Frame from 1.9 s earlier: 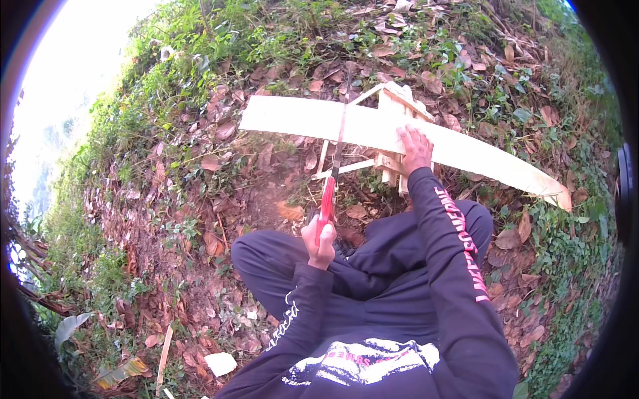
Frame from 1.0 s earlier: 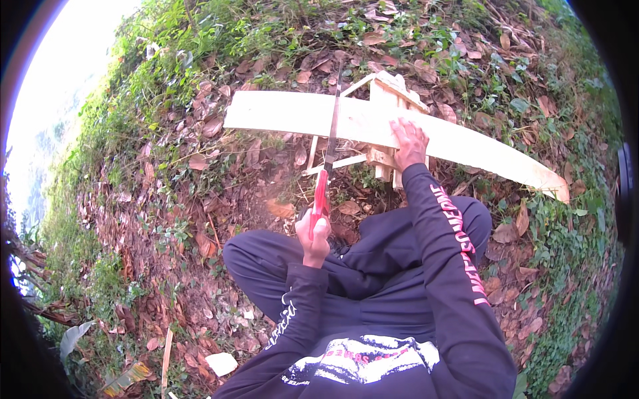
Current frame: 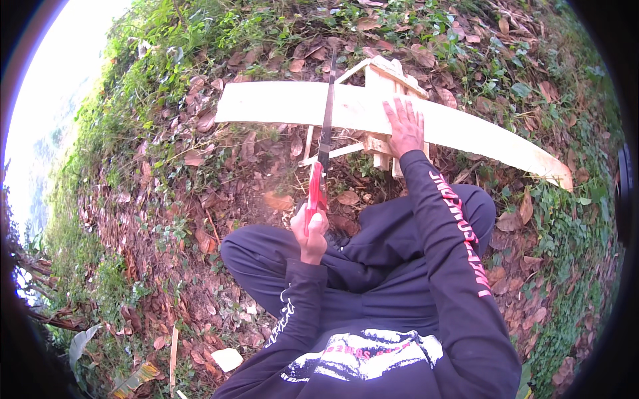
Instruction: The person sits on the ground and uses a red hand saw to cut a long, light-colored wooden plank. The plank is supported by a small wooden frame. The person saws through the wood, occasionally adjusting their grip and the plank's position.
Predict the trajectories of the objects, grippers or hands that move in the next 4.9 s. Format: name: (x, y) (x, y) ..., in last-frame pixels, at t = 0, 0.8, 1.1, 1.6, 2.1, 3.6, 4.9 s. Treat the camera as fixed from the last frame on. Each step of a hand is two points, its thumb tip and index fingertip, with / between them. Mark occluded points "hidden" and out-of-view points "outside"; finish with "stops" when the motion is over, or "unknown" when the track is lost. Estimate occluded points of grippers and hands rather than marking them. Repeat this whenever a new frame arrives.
red-handled hand saw: (323, 155) (325, 154) (325, 157) (325, 159) (325, 153) (319, 153) (328, 137)
left hand: (318, 215)/(322, 215) (318, 214)/(323, 217) (320, 217)/(325, 219) (319, 218)/(324, 223) (319, 213)/(325, 217) (304, 213)/(310, 221) (322, 199)/(328, 202)

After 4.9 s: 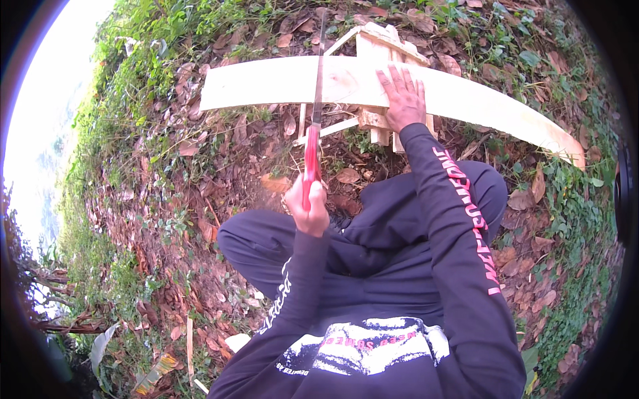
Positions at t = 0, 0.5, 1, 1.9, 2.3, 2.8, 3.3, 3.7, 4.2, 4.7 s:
red-handled hand saw: (316, 116) (315, 116) (313, 99) (313, 104) (314, 104) (319, 127) (319, 126) (320, 117) (319, 143) (320, 144)
left hand: (314, 184)/(321, 186) (315, 182)/(321, 186) (314, 158)/(319, 164) (314, 166)/(319, 170) (315, 169)/(322, 172) (323, 191)/(328, 190) (320, 190)/(327, 186) (320, 186)/(325, 182) (321, 207)/(327, 202) (323, 208)/(327, 205)

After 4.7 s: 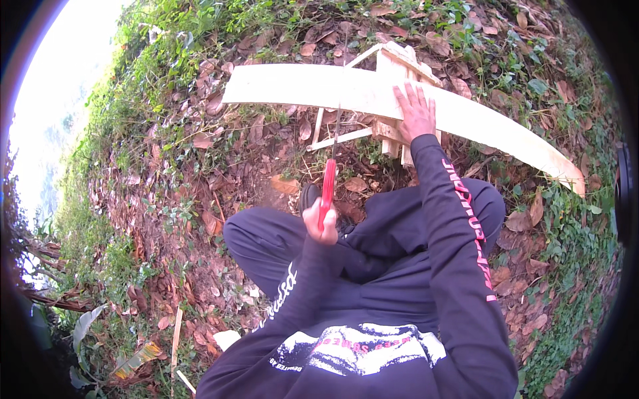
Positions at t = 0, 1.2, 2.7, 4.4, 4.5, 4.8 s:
red-handled hand saw: (333, 150) (331, 126) (326, 146) (338, 83) (337, 94) (327, 147)
long light-colored wooden plank: (407, 100) (405, 88) (411, 78) (416, 74) (417, 73) (406, 89)
left hand: (331, 211)/(334, 209) (328, 205)/(330, 202) (319, 228)/(324, 221) (332, 151)/(335, 157) (330, 165)/(334, 171) (320, 222)/(323, 230)
right hand: (411, 118)/(396, 87) (364, 86)/(368, 83) (363, 70)/(367, 61) (359, 66)/(371, 58) (360, 65)/(371, 56) (361, 82)/(372, 62)

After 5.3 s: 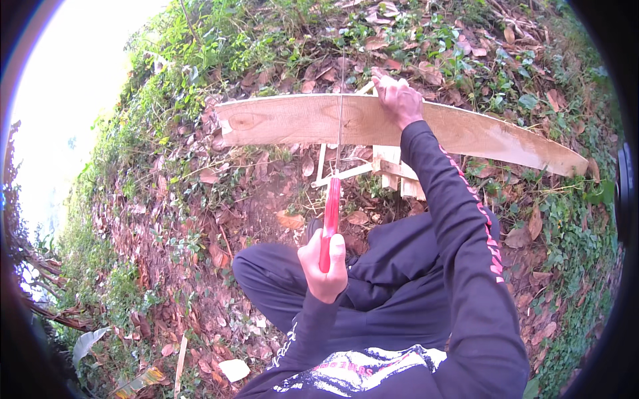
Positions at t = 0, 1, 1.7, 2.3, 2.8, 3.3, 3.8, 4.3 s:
red-handled hand saw: (336, 168) (346, 162) (332, 148) (336, 143) (341, 148) (345, 149) (348, 156) (344, 150)
long light-colored wooden plank: (407, 123) (394, 137) (396, 138) (400, 138) (400, 138) (399, 138) (393, 137) (399, 138)
left hand: (337, 235)/(340, 243) (352, 216)/(352, 228) (331, 196)/(337, 207) (332, 192)/(335, 201) (336, 196)/(342, 208) (350, 197)/(353, 207) (360, 198)/(361, 204) (349, 189)/(351, 194)
right hand: (372, 82)/(384, 93) (395, 108)/(400, 118) stops

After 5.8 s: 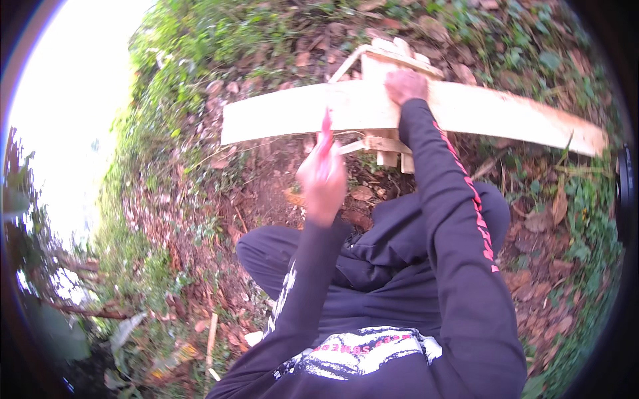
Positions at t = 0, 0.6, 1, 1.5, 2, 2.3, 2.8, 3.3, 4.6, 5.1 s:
red-handled hand saw: (327, 112) (210, 169) (205, 177) (204, 178) (202, 180) (204, 179) (210, 173) (213, 172) (280, 198) (304, 218)
long light-colored wooden plank: (407, 105) (389, 100) (385, 96) (386, 82) (381, 69) (384, 75) (389, 91) (389, 93) (396, 75) (400, 72)
left hand: (338, 145)/(334, 137) (232, 209)/(241, 211) (223, 210)/(234, 213) (225, 211)/(235, 213) (223, 213)/(235, 213) (225, 212)/(236, 213) (228, 209)/(240, 209) (230, 209)/(241, 209) (281, 270)/(295, 267) (300, 295)/(305, 294)
right hand: (390, 75)/(396, 85) (421, 129)/(409, 97) (428, 124)/(411, 93) (432, 97)/(414, 81) (425, 73)/(414, 75) (427, 82)/(416, 78) (424, 107)/(417, 94) (422, 113)/(412, 92) (417, 63)/(413, 56) (411, 52)/(412, 48)

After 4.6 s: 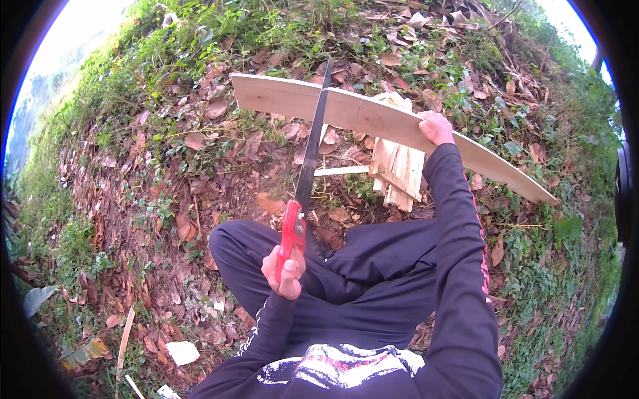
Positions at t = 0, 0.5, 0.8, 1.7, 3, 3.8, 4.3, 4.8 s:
red-handled hand saw: (304, 188) (311, 215) (312, 218) (300, 228) (277, 236) (315, 205) (329, 165) (345, 158)
long light-colored wooden plank: (401, 125) (403, 124) (403, 124) (403, 131) (390, 159) (394, 160) (394, 155) (390, 152)
left hand: (289, 261)/(294, 264) (293, 294)/(291, 296) (296, 296)/(294, 296) (272, 310)/(271, 309) (232, 320)/(237, 316) (281, 270)/(287, 277) (304, 234)/(310, 232) (331, 219)/(333, 222)
right hand: (423, 122)/(420, 116) (420, 112)/(420, 109) (419, 112)/(418, 110) (414, 135)/(418, 120) (400, 182)/(403, 156) (403, 151)/(410, 147) (414, 123)/(417, 138) (393, 121)/(398, 134)

